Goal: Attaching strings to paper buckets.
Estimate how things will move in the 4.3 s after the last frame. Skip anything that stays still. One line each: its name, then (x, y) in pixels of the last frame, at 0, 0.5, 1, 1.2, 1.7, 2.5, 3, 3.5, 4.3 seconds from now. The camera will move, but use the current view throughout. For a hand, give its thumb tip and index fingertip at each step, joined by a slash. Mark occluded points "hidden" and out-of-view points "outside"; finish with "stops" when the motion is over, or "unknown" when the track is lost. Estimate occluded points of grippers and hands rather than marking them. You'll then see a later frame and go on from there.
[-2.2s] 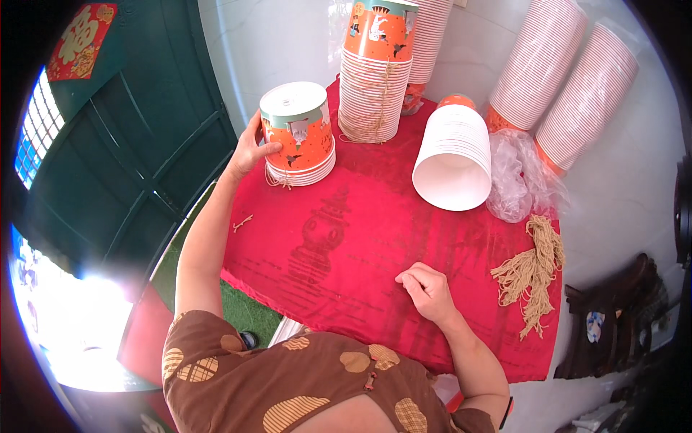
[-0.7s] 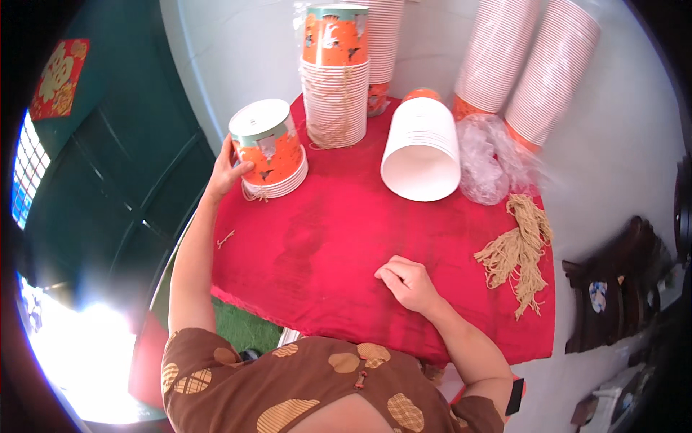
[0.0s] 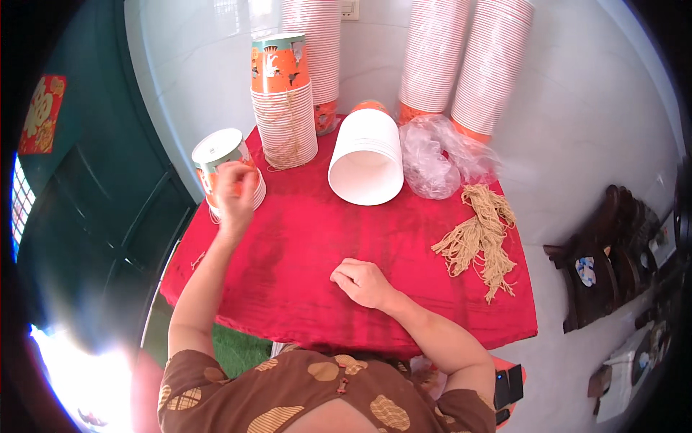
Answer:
orange paper bucket: (365, 175) (365, 175) (361, 177) (361, 176) (362, 178) (364, 182) (368, 207) (345, 215) (331, 197)
left hand: (250, 173)/(248, 171) (329, 184)/(319, 186) (329, 185)/(325, 189) (331, 185)/(327, 189) (331, 188)/(329, 192) (332, 191)/(328, 186) (316, 164)/(323, 164) (335, 246)/(350, 174) (309, 199)/(319, 161)
right hand: (335, 276)/(337, 278) (332, 279)/(334, 281) (348, 261)/(348, 262) (393, 212)/(394, 209) (394, 193)/(399, 197) (396, 202)/(400, 199) (407, 224)/(400, 211) (391, 229)/(380, 230) (465, 243)/(463, 241)

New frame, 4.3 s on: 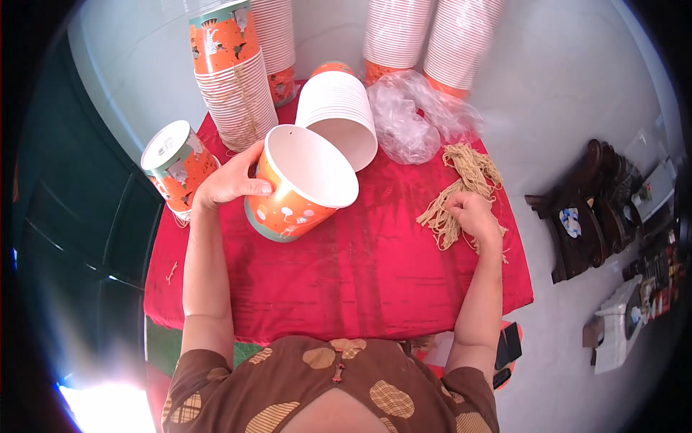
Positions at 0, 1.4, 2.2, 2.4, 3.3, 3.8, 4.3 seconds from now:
orange paper bucket: (299, 184) (266, 195) stops
piece of tan twine: hidden hidden (426, 200) (423, 201) (401, 214) (392, 220) (393, 221)
left hand: (275, 190)/(282, 139) (241, 158)/(236, 133) (244, 158)/(238, 128) (244, 161)/(239, 128) (334, 235)/(334, 226) (344, 247)/(336, 252) (338, 245)/(334, 250)
right hand: (452, 210)/(450, 207) (407, 207)/(409, 197) (411, 231)/(410, 229) (406, 231)/(408, 230) (357, 236)/(357, 236) (349, 250)/(350, 244) (349, 249)/(352, 243)

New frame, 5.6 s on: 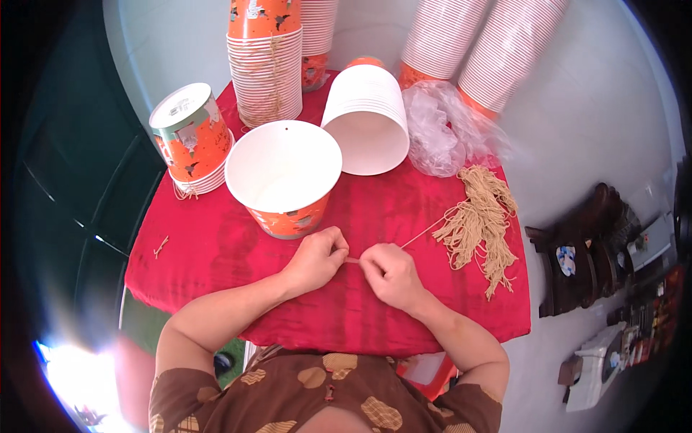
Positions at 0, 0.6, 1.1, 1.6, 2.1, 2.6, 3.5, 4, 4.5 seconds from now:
orange paper bucket: (284, 179) (284, 179) (284, 179) (288, 190) (301, 217) stops
piece of tan twine: (409, 242) (413, 251) (401, 254) (402, 259) (420, 261) (417, 260) (410, 263) stops
left hand: (345, 251)/(342, 252) (346, 250)/(342, 253) (330, 278)/(324, 274) (259, 219)/(261, 212) (307, 254)/(304, 246) (317, 222)/(325, 214) (328, 240)/(337, 235) (332, 235)/(336, 237) (332, 240)/(330, 240)
right hand: (364, 264)/(367, 265) (365, 265)/(366, 266) (375, 238)/(375, 244) (379, 237)/(381, 244) (376, 263)/(385, 273) (359, 256)/(367, 263) (345, 246)/(353, 250) (347, 245)/(349, 249) (343, 245)/(346, 250)

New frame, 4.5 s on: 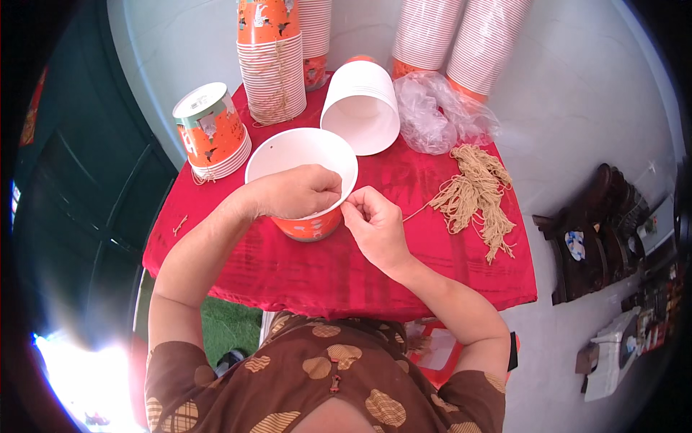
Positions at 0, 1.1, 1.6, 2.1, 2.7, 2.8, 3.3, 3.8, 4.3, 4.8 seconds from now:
orange paper bucket: (303, 183) (300, 169) (306, 171) (311, 168) stops
piece of tan twine: (405, 220) (400, 217) (403, 215) (404, 217) (405, 216) (401, 207) (368, 227) (362, 248) stops
left hand: (333, 200)/(333, 203) (321, 198)/(315, 202) (333, 212)/(328, 212) (339, 199)/(336, 207) stops
right hand: (343, 205)/(347, 210) (335, 196)/(336, 208) (344, 200)/(359, 208) (348, 196)/(361, 210) (355, 208)/(358, 213) (351, 210)/(355, 212) (334, 237)/(335, 232) (351, 201)/(346, 191) (348, 206)/(349, 204) (350, 205)/(351, 203)

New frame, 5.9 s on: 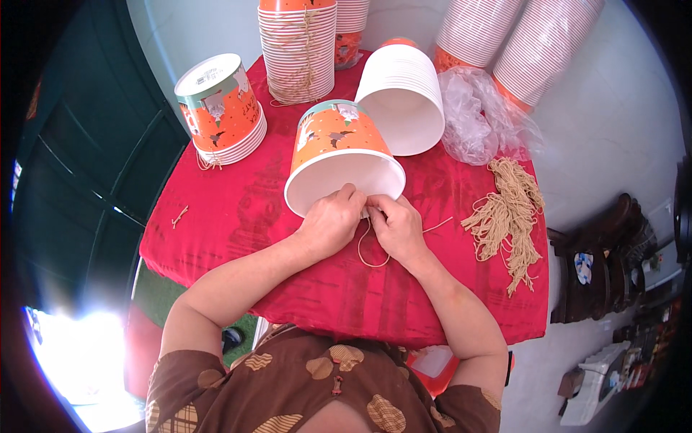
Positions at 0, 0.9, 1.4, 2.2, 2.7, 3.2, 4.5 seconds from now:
orange paper bucket: (343, 158) (340, 159) (332, 159) (323, 159) stops
piece of tan twine: (384, 263) (384, 264) (383, 264) (380, 260) (380, 258) (373, 245) (379, 228)
left hand: (354, 211)/(355, 203) (360, 211)/(353, 206) (349, 203)/(347, 205) (356, 206)/(348, 214) (354, 201)/(349, 209) (355, 200)/(349, 210) (363, 200)/(357, 209)
right hand: (373, 208)/(370, 202) (373, 214)/(370, 207) (372, 223)/(374, 219) (377, 222)/(375, 217) (375, 219)/(374, 214) (358, 232)/(369, 225) (375, 220)/(382, 211)

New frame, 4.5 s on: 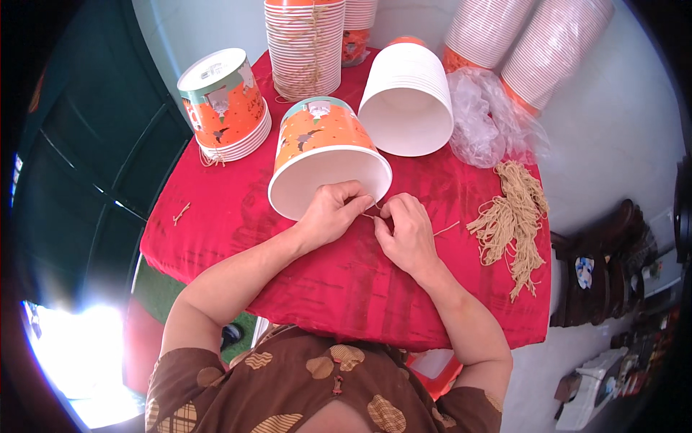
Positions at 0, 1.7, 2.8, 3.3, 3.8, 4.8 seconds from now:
orange paper bucket: (327, 157) (341, 161) (338, 159) (336, 157) stops
piece of tan twine: (384, 229) (390, 250) (388, 249) (385, 240) (395, 236) (422, 215)
left hand: (368, 200)/(362, 209) (372, 204)/(366, 217) (343, 204)/(355, 194) (345, 204)/(347, 199) (347, 208)/(343, 206) (347, 214)/(342, 213)
right hand: (380, 221)/(387, 213) (383, 206)/(390, 217) (381, 206)/(387, 214) (373, 218)/(381, 217) (412, 204)/(417, 204) (373, 208)/(372, 218)

